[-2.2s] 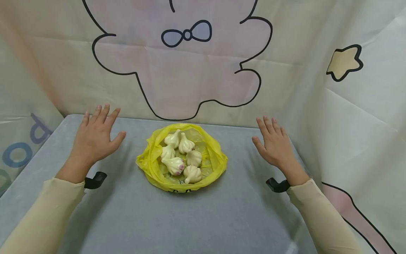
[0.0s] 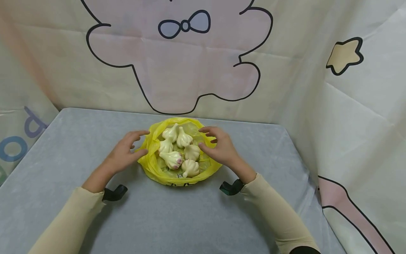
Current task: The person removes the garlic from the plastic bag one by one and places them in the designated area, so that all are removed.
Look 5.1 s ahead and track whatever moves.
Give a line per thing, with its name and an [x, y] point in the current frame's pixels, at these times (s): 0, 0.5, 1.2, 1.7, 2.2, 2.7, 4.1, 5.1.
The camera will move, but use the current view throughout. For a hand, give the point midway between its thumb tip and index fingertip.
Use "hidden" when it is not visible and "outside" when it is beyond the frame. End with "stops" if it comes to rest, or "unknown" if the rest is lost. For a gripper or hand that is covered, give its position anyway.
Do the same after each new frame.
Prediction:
small beige garlic bulb: [192, 152] [192, 152] [190, 152] [190, 152] [191, 148] [198, 139] [228, 139] [225, 141]
right hand: [202, 138] [193, 144] [190, 148] [190, 147] [194, 140] [204, 130] [235, 131] [234, 136]

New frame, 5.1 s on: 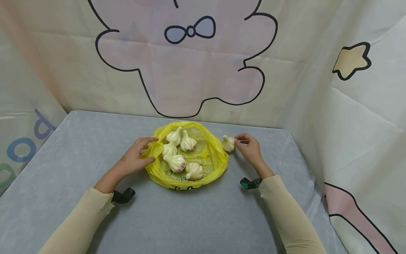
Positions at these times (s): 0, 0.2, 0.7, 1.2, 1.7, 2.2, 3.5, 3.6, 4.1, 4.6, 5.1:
beige garlic bulb: [194, 171] [194, 171] [194, 171] [194, 171] [194, 171] [194, 171] [195, 172] [195, 172] [194, 169] [200, 160] [212, 147]
right hand: [238, 140] [238, 139] [235, 136] [221, 141] [207, 155] [197, 170] [190, 175] [191, 173] [194, 165] [203, 154] [216, 139]

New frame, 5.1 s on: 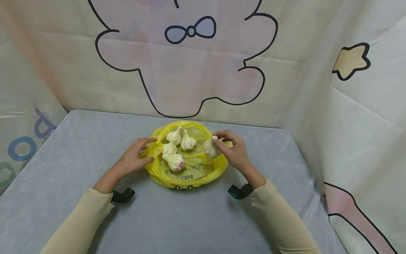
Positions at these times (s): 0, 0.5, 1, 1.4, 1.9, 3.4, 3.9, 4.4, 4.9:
beige garlic bulb: [212, 147] [226, 143] [241, 141] [244, 142] [243, 145] stops
right hand: [216, 139] [233, 132] [248, 130] [251, 132] [249, 135] [247, 134] [237, 131] [218, 132] [198, 140]

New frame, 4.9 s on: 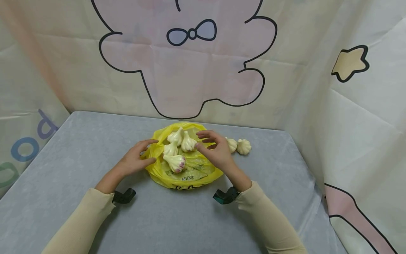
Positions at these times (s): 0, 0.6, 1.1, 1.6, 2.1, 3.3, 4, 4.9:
purple-tinged garlic bulb: [176, 164] [176, 164] [176, 164] [175, 159] [175, 159] [187, 154] [202, 150] [225, 148]
right hand: [198, 140] [182, 148] [172, 154] [170, 158] [169, 159] [182, 151] [202, 143] [230, 140]

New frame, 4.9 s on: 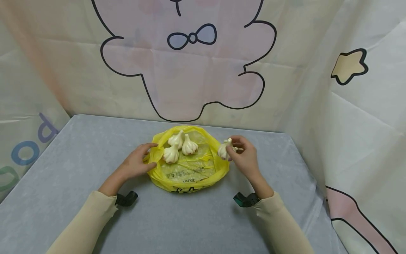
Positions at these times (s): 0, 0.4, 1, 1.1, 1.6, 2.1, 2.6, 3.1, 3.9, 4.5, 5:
purple-tinged garlic bulb: [226, 151] [232, 150] [239, 150] [238, 151] [237, 157] [235, 160] [236, 160] [242, 170] stops
right hand: [231, 143] [241, 142] [248, 143] [247, 144] [244, 150] [242, 152] [242, 151] [241, 150] [224, 142] [201, 140] [184, 140]

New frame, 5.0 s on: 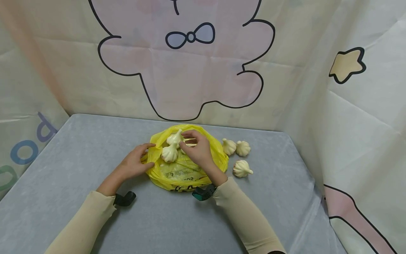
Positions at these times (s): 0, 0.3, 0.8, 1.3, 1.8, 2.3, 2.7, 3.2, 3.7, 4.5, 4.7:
white garlic bulb: [169, 154] [169, 154] [168, 154] [168, 154] [168, 154] [170, 152] [179, 148] [190, 144] [207, 140] [237, 144] [243, 146]
right hand: [183, 139] [177, 141] [174, 143] [175, 144] [174, 146] [178, 143] [185, 138] [198, 134] [215, 131] [247, 135] [254, 137]

